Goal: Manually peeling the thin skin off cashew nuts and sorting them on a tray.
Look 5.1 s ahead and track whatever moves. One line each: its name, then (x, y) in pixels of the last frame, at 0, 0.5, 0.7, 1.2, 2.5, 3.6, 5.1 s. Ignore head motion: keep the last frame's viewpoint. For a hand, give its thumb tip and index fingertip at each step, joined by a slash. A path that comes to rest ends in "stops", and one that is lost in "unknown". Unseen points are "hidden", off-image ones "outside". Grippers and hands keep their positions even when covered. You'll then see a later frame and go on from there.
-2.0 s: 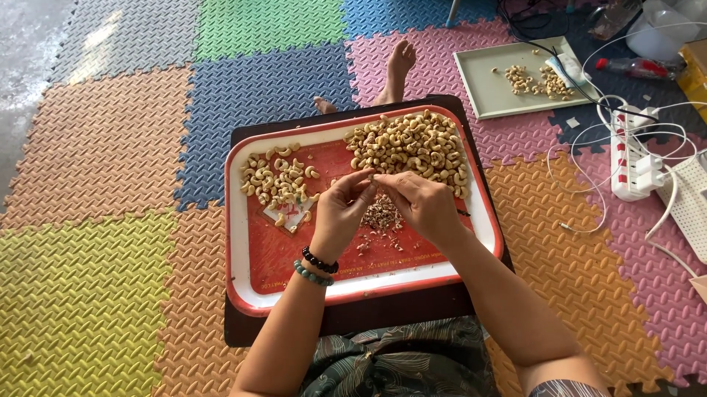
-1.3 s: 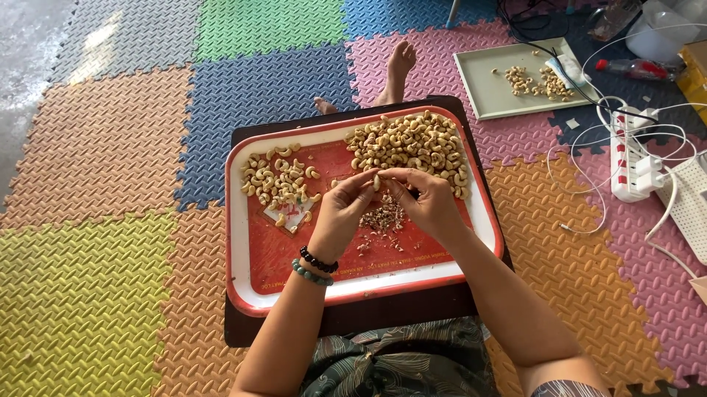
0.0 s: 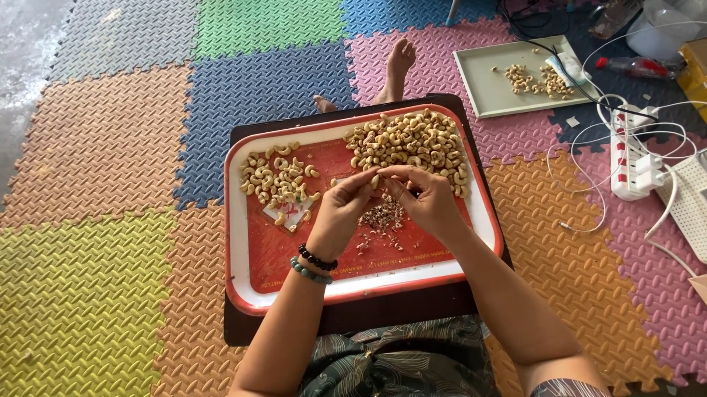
right hand: (384, 180)/(381, 170) (380, 190)/(376, 171) (378, 189)/(375, 171) (379, 186)/(375, 180) (384, 180)/(379, 168) (382, 183)/(376, 173) (374, 191)/(370, 173)

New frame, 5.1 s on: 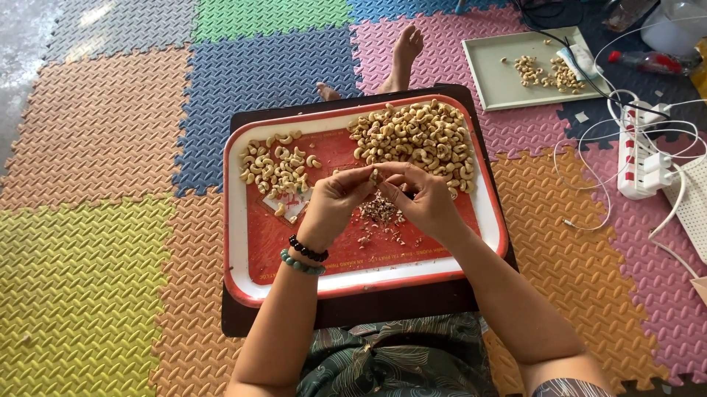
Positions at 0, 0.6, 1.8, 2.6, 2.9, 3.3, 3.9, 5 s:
cashew nut: (374, 175) (373, 177) (315, 155) stops
small dark peeling knife: (408, 193) (409, 193) (422, 180) (415, 189) stops
left hand: (368, 185)/(370, 167) (368, 182)/(372, 174) (361, 173)/(358, 158) (364, 173)/(367, 160) (372, 181)/(373, 160) (375, 182)/(373, 165) (373, 179)/(375, 167) (381, 182)/(377, 171)
right hand: (379, 185)/(376, 166) (383, 183)/(375, 169) (400, 173)/(397, 145) (390, 179)/(381, 160) stops

